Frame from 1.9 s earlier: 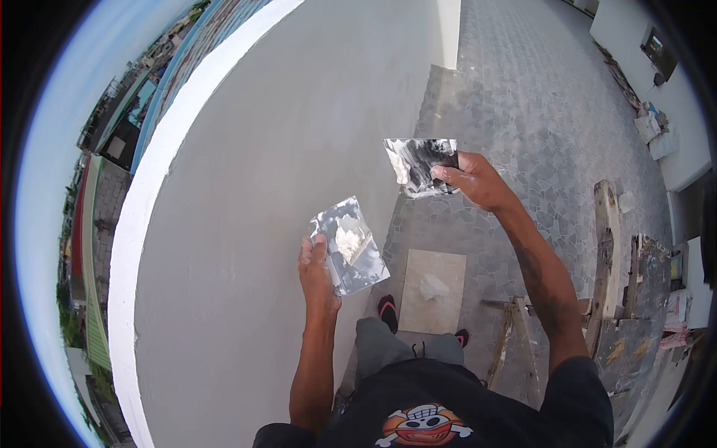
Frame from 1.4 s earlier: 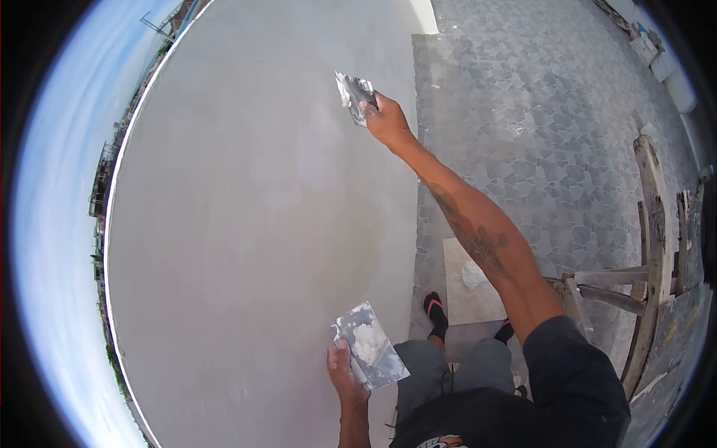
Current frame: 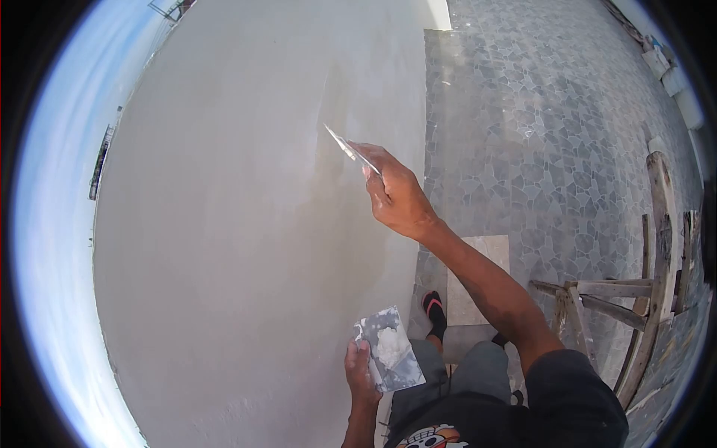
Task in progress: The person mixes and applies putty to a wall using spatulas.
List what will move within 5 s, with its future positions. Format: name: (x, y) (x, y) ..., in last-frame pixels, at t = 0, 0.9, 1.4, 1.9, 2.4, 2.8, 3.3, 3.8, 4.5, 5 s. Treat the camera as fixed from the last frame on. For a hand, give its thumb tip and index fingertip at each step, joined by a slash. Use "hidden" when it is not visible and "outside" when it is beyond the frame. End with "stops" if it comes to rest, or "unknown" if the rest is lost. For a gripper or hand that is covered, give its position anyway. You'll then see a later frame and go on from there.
dark rectangular putty spatula: (353, 150) (302, 193) (371, 88) (338, 147) (379, 111) (348, 129) (381, 130) (339, 190) (378, 124) (348, 208)
right hand: (370, 176)/(352, 146) (328, 220)/(303, 179) (377, 101)/(371, 84) (354, 178)/(340, 141) (383, 118)/(380, 118) (359, 146)/(346, 125) (386, 139)/(384, 131) (359, 212)/(343, 181) (379, 128)/(377, 125) (366, 219)/(351, 193)

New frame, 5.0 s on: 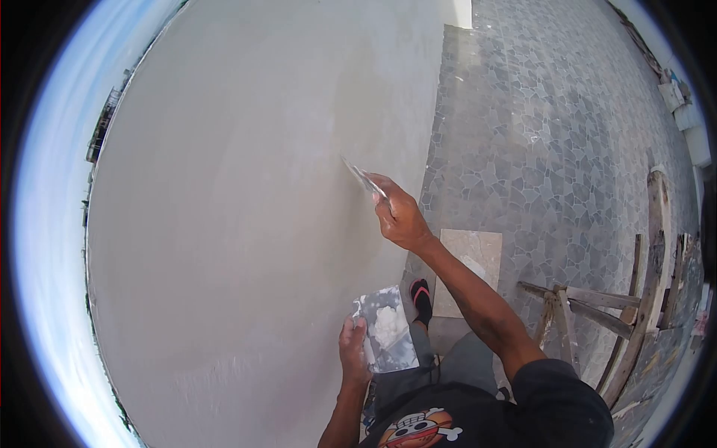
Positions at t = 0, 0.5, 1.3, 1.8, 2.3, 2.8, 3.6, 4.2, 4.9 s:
dark rectangular putty spatula: (366, 185) (398, 134) (371, 148) (394, 149) (363, 165) (338, 145) (333, 153) (335, 126) (376, 121)
left hand: (361, 320)/(367, 311) (361, 322)/(367, 313) (360, 324)/(364, 310) (359, 324)/(364, 310) (358, 325)/(364, 311) (358, 327)/(363, 313) (355, 330)/(361, 315) stops
right hand: (382, 197)/(370, 170) (398, 135)/(394, 131) (374, 166)/(369, 137) (398, 149)/(395, 145) (369, 176)/(367, 162) (357, 174)/(334, 134) (342, 171)/(335, 148) (346, 155)/(332, 118) (378, 125)/(372, 122)

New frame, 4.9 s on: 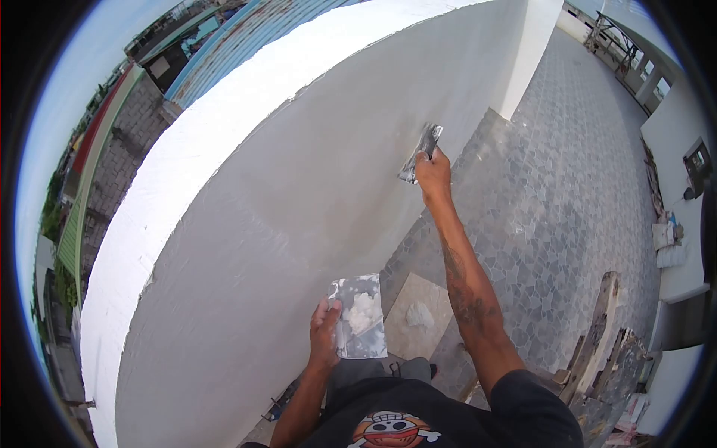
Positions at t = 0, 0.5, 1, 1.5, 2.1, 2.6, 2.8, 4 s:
silver rectangular putty spatula: (358, 317) (358, 317) (359, 317) (360, 318) (383, 274) (408, 256) (417, 277) (400, 272)
dark rectangular putty spatula: (420, 152) (433, 151) (386, 184) (398, 148) (444, 255) (433, 307) (463, 288) (499, 215)
left hand: (336, 302)/(342, 293) (338, 303)/(343, 294) (338, 303)/(344, 292) (338, 305)/(344, 293) (360, 262)/(373, 254) (393, 259)/(413, 249) (399, 259)/(415, 249) (382, 251)/(389, 243)
right hand: (421, 155)/(416, 151) (433, 155)/(429, 148) (392, 196)/(390, 168) (394, 164)/(400, 139) (450, 277)/(441, 252) (448, 313)/(433, 308) (471, 299)/(458, 291) (518, 226)/(504, 213)

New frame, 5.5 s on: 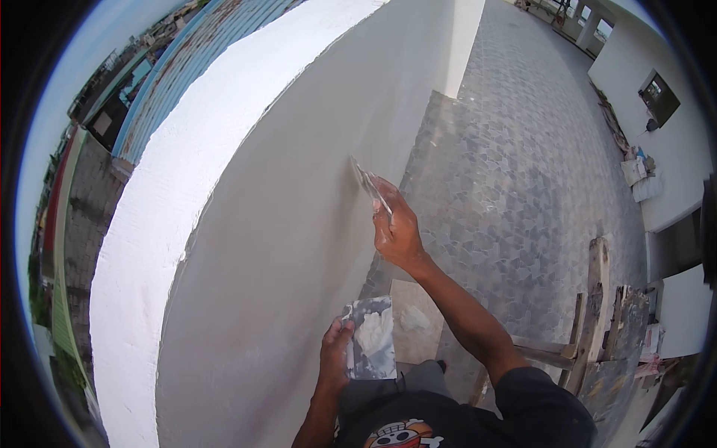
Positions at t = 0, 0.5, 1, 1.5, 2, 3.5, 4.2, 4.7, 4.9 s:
silver rectangular putty spatula: (370, 338) (367, 338) (368, 338) (368, 338) (370, 338) (365, 340) (369, 354) stops
dark rectangular putty spatula: (373, 189) (401, 117) (366, 170) (389, 97) (411, 96) (361, 195) (405, 135) (377, 205) (391, 180)
left hand: (351, 323)/(358, 315) (350, 322)/(357, 315) (351, 322)/(357, 315) (351, 322)/(358, 315) (352, 322)/(358, 315) (347, 325)/(352, 317) (350, 342)/(354, 335) (351, 334)/(357, 326) (349, 339)/(354, 329)
right hand: (381, 202)/(377, 171) (402, 115)/(398, 113) (385, 178)/(379, 149) (390, 118)/(390, 93) (414, 108)/(413, 95) (378, 207)/(372, 180) (403, 142)/(404, 129) (382, 215)/(378, 193) (396, 196)/(392, 175)

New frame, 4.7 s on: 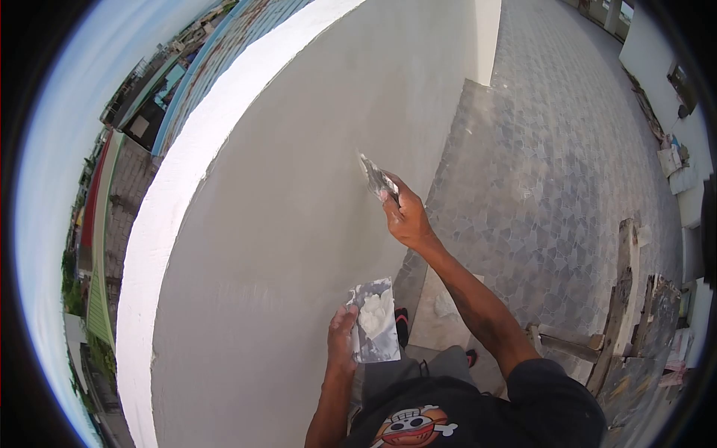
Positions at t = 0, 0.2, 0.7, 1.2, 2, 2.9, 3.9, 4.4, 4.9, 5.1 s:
silver rectangular putty spatula: (373, 321) (372, 323) (366, 331) (365, 332) stops
dark rectangular putty spatula: (379, 180) (386, 154) (355, 145) (380, 149) (356, 155) (371, 174) (371, 174) (371, 128) (354, 227) (389, 162)
left hand: (355, 307)/(363, 300) (353, 311)/(361, 302) (346, 319)/(353, 310) (342, 319)/(351, 309) (342, 322)/(350, 312) (342, 321)/(351, 311) (341, 325)/(348, 315) stops
right hand: (383, 190)/(380, 169) (391, 168)/(387, 150) (365, 170)/(354, 132) (382, 152)/(379, 146) (369, 175)/(353, 146) (378, 183)/(371, 162) (371, 175)/(371, 171) (378, 146)/(367, 121) (371, 233)/(351, 213) (392, 185)/(383, 164)

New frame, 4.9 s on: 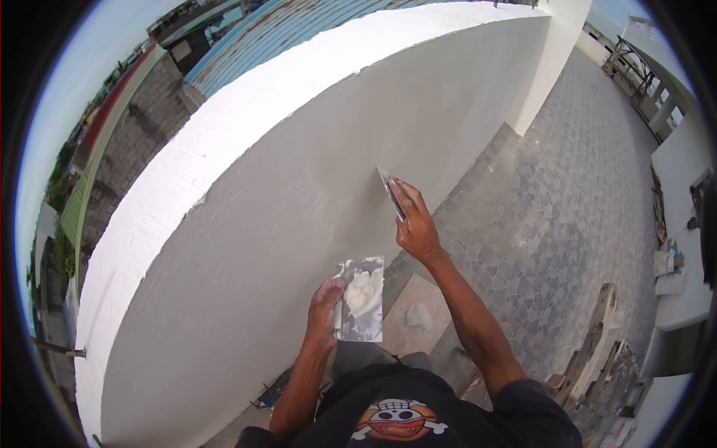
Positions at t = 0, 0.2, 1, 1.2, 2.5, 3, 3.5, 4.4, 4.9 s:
silver rectangular putty spatula: (358, 300) (360, 299) (360, 299) (357, 300) (375, 271) (393, 267) (398, 250) (425, 298) hidden
dark rectangular putty spatula: (392, 195) (441, 153) (443, 102) (410, 125) (417, 305) (452, 266) (470, 304) (456, 291) (456, 294)
left hand: (341, 283)/(345, 275) (344, 282)/(351, 273) (344, 281)/(353, 273) (342, 282)/(351, 274) (357, 261)/(374, 249) (367, 252)/(384, 239) (367, 252)/(375, 249) (439, 319)/(422, 289) (444, 349)/(420, 290)
right hand: (403, 206)/(396, 180) (436, 173)/(435, 153) (446, 121)/(444, 88) (425, 149)/(415, 115) (415, 311)/(408, 297) (469, 276)/(450, 263) (482, 311)/(476, 306) (472, 290)/(465, 289) (474, 291)/(464, 282)

